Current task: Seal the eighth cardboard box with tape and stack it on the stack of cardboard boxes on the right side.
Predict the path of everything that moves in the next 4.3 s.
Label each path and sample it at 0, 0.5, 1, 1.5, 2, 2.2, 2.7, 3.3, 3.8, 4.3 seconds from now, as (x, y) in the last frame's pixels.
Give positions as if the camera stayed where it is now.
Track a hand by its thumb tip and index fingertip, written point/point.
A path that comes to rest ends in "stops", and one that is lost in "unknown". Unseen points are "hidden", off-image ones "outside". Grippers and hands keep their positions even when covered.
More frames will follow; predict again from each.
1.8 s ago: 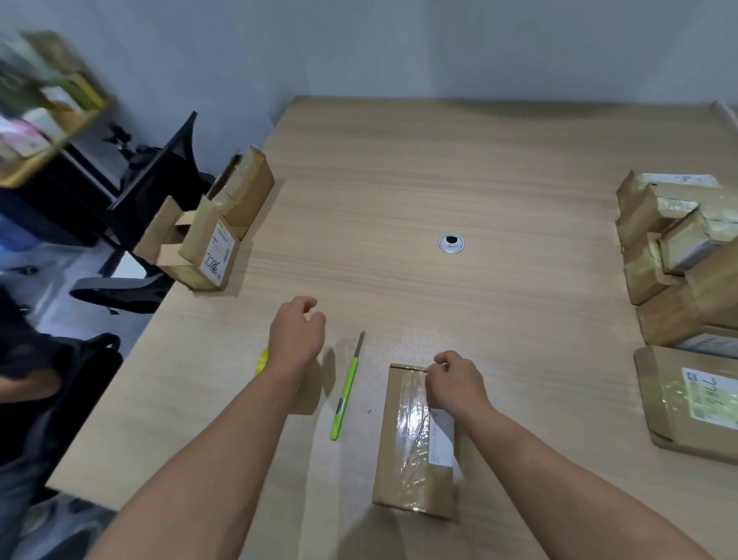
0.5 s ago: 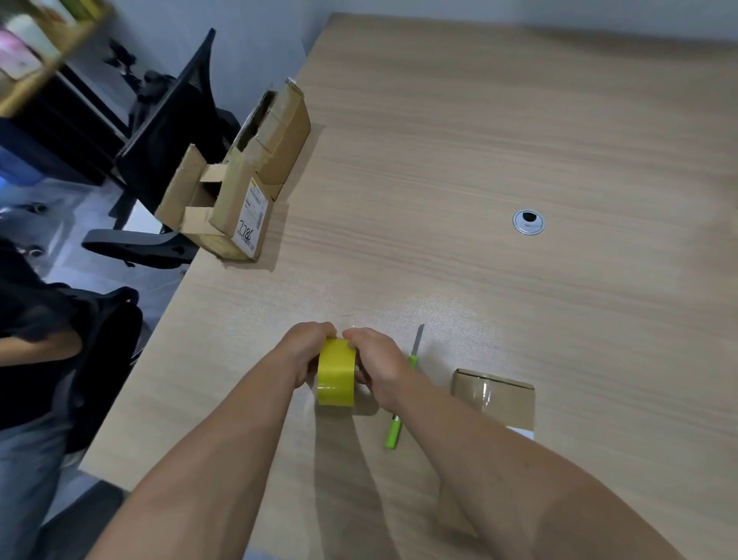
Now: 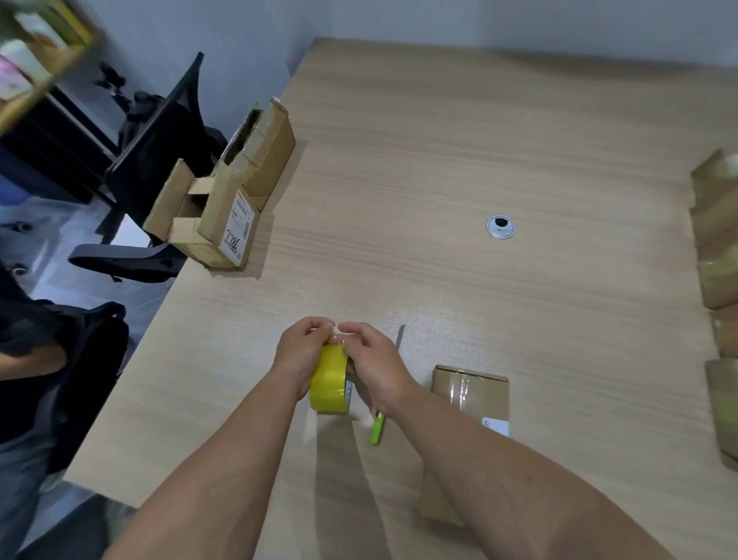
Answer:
flat cardboard box with white labels: (467, 410) (467, 410) (451, 454) (447, 449) (500, 350) (499, 351) (504, 376) (493, 379) (469, 328) (492, 350)
yellow tape roll: (330, 379) (386, 383) (442, 419) (448, 426) (485, 385) (496, 402) (488, 406) (491, 414) (496, 421) (508, 388)
left hand: (330, 329)/(335, 328) (375, 323)/(386, 324) (437, 346)/(446, 353) (446, 356)/(452, 362) (483, 289)/(485, 320) (503, 304)/(498, 333) (495, 307)/(493, 316) (512, 324)/(463, 311) (506, 374)/(478, 313) (511, 378)/(502, 342)
right hand: (340, 347)/(329, 332) (481, 356)/(475, 334) (492, 398)/(501, 388) (492, 382)/(503, 378) (521, 328)/(538, 318) (516, 343)/(506, 297) (509, 323)/(509, 326) (512, 317)/(509, 328) (498, 302)/(510, 318) (517, 283)/(514, 271)

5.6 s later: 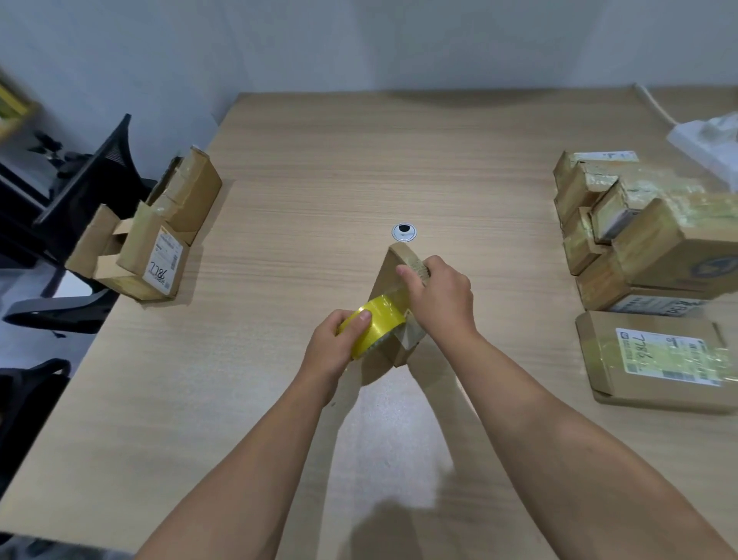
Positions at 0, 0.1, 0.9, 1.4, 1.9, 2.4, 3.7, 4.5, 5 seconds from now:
flat cardboard box with white labels: (393, 298) (399, 304) (405, 341) (409, 349) (406, 364) (403, 364) (401, 368) (391, 369) (390, 371)
yellow tape roll: (375, 324) (379, 324) (373, 342) (373, 352) (353, 354) (363, 345) (346, 364) (350, 360) (334, 362)
left hand: (372, 311)/(369, 325) (374, 317)/(372, 327) (390, 332)/(370, 333) (391, 342)/(376, 353) (381, 344)/(352, 347) (378, 336)/(351, 339) (370, 349)/(359, 341) (369, 345)/(347, 353) (359, 341)/(331, 357)
right hand: (403, 263)/(422, 280) (413, 262)/(429, 279) (453, 323)/(448, 350) (467, 333)/(455, 354) (466, 342)/(455, 364) (464, 344)/(451, 363) (434, 351)/(447, 371) (403, 346)/(413, 329) (405, 346)/(413, 328)

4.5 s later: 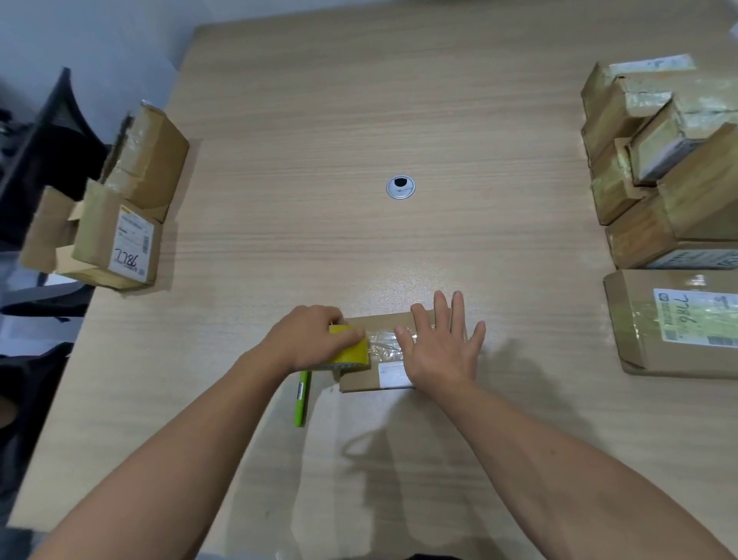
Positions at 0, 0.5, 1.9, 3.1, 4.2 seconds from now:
flat cardboard box with white labels: (392, 350) (392, 351) (425, 345) (412, 324) (423, 346)
yellow tape roll: (344, 349) (328, 351) (348, 336) (363, 314) (426, 311)
left hand: (363, 331)/(340, 340) (354, 325)/(323, 345) (362, 330)/(335, 334) (404, 295)/(361, 306) (442, 297)/(417, 315)
right hand: (404, 324)/(416, 303) (406, 324)/(416, 301) (458, 319)/(461, 306) (417, 295)/(411, 309) (474, 294)/(459, 317)

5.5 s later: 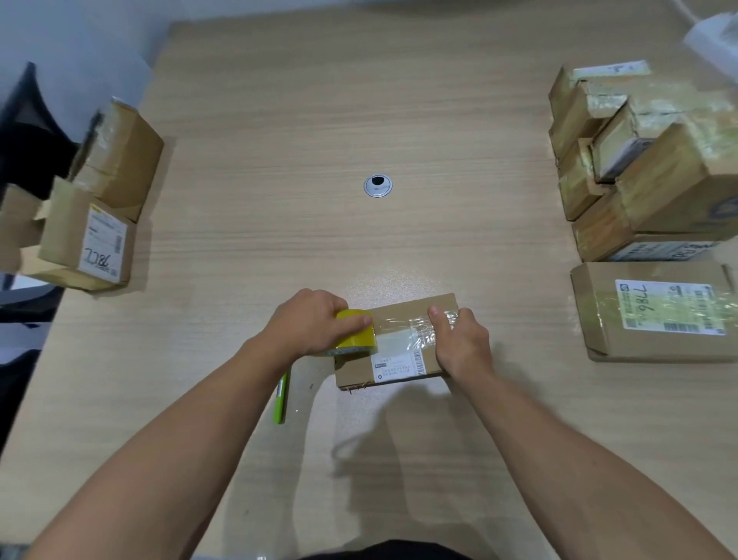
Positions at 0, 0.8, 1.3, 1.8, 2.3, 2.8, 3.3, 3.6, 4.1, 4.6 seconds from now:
flat cardboard box with white labels: (398, 342) (398, 342) (417, 303) (402, 287) (405, 284) stops
yellow tape roll: (348, 333) (333, 336) (342, 331) (351, 331) stops
green utility knife: (283, 393) (283, 393) (283, 393) (283, 393) (288, 362) (296, 294) (307, 259) (307, 256) (308, 257) (284, 306)
left hand: (370, 314)/(332, 332) (345, 317)/(332, 335) (332, 311)/(335, 321) (320, 323)/(332, 321) (297, 349)/(287, 344) (309, 291)/(309, 286) (364, 269)/(350, 261) (359, 264)/(347, 256) (361, 260)/(349, 253) (315, 286)/(303, 291)
right hand: (436, 305)/(450, 329) (442, 304)/(451, 329) (437, 247)/(451, 263) (414, 240)/(409, 225) (418, 237)/(413, 221) (415, 235)/(411, 220) (412, 238)/(406, 223) (413, 239)/(407, 222) (416, 239)/(408, 222) (420, 239)/(412, 222)

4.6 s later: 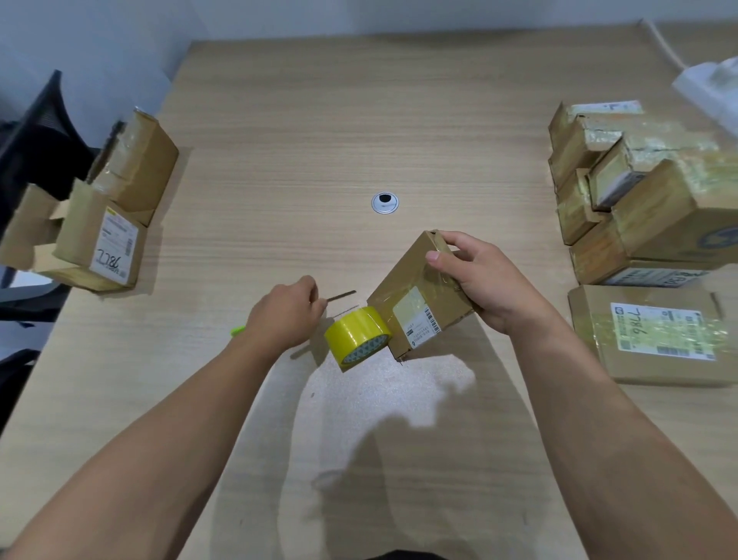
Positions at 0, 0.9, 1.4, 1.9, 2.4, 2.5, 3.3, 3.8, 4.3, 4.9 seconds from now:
flat cardboard box with white labels: (420, 296) (417, 297) (420, 294) (421, 294) (422, 295) (428, 287) (396, 333) stops
yellow tape roll: (356, 336) (356, 336) (356, 336) (360, 340) (359, 345) (348, 349) (268, 375) (260, 370) (257, 352) (251, 361)
green utility knife: (294, 313) (318, 276) (298, 372) (322, 386) stops
left hand: (322, 296)/(310, 301) (358, 280)/(349, 275) (291, 340)/(289, 345) (377, 297)/(371, 299) (378, 305)/(376, 310) (363, 303)/(362, 310) (283, 326)/(281, 333) (269, 330)/(274, 332) (253, 355)/(263, 355) (237, 370)/(235, 377)
right hand: (428, 254)/(421, 239) (422, 257)/(414, 241) (428, 252)/(423, 239) (426, 251)/(420, 238) (441, 253)/(433, 242) (462, 248)/(452, 241) (401, 299)/(406, 282) (282, 325)/(274, 329) (275, 315)/(270, 318) (271, 325)/(279, 314)

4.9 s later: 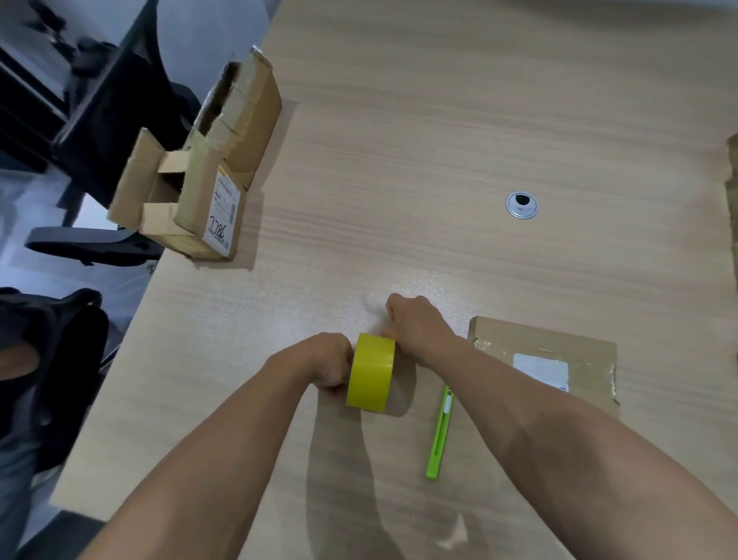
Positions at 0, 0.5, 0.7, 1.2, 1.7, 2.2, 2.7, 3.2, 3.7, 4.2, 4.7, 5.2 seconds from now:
flat cardboard box with white labels: (544, 366) (544, 366) (544, 366) (544, 366) (544, 366) (544, 366) (544, 366) (549, 376) (578, 370) (573, 365) (618, 374) (618, 371)
left hand: (347, 375)/(344, 382) (340, 370)/(334, 381) (346, 280)/(344, 294) (549, 385)/(541, 347) (536, 396)/(502, 344) (548, 402)/(517, 343) (518, 380)/(490, 335) (502, 375)/(499, 365) (521, 354)/(523, 329) (514, 371)/(498, 322) (577, 354)/(583, 320) (606, 340)/(589, 315)
right hand: (386, 330)/(397, 320) (404, 318)/(407, 325) (474, 308)/(463, 313) (543, 384)/(542, 351) (540, 401)/(545, 366) (548, 396)/(552, 362) (573, 399)/(587, 354) (570, 385)/(614, 357) (654, 360)/(642, 340) (637, 371)/(613, 372) (667, 322)/(667, 284) (622, 317)/(637, 321)

